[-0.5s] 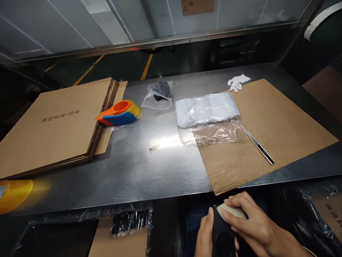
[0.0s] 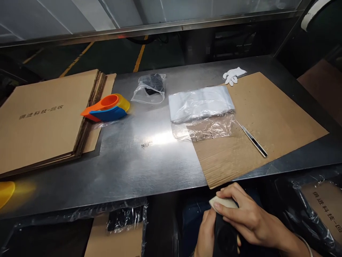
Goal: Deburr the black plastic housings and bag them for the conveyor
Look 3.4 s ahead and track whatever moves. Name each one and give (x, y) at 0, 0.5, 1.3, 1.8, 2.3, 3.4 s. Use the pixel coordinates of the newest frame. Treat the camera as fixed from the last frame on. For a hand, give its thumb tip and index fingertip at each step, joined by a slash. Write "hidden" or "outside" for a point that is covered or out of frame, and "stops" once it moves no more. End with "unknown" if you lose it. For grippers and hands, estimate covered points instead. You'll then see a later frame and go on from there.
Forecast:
black plastic housing: (225, 234) (215, 217) (210, 221) (209, 220) (207, 219) (193, 199)
beige wedge-shaped deburring pad: (224, 205) (229, 182) (227, 219) (229, 223) (228, 221) (236, 153)
left hand: (211, 202)/(230, 217) (202, 202)/(226, 200) (231, 239)/(225, 204) (230, 240)/(224, 202) (225, 236)/(218, 203) (184, 176)/(195, 172)
right hand: (235, 219)/(217, 207) (234, 190)/(222, 179) (235, 225)/(214, 213) (236, 226)/(216, 214) (235, 218)/(216, 209) (206, 215)/(198, 196)

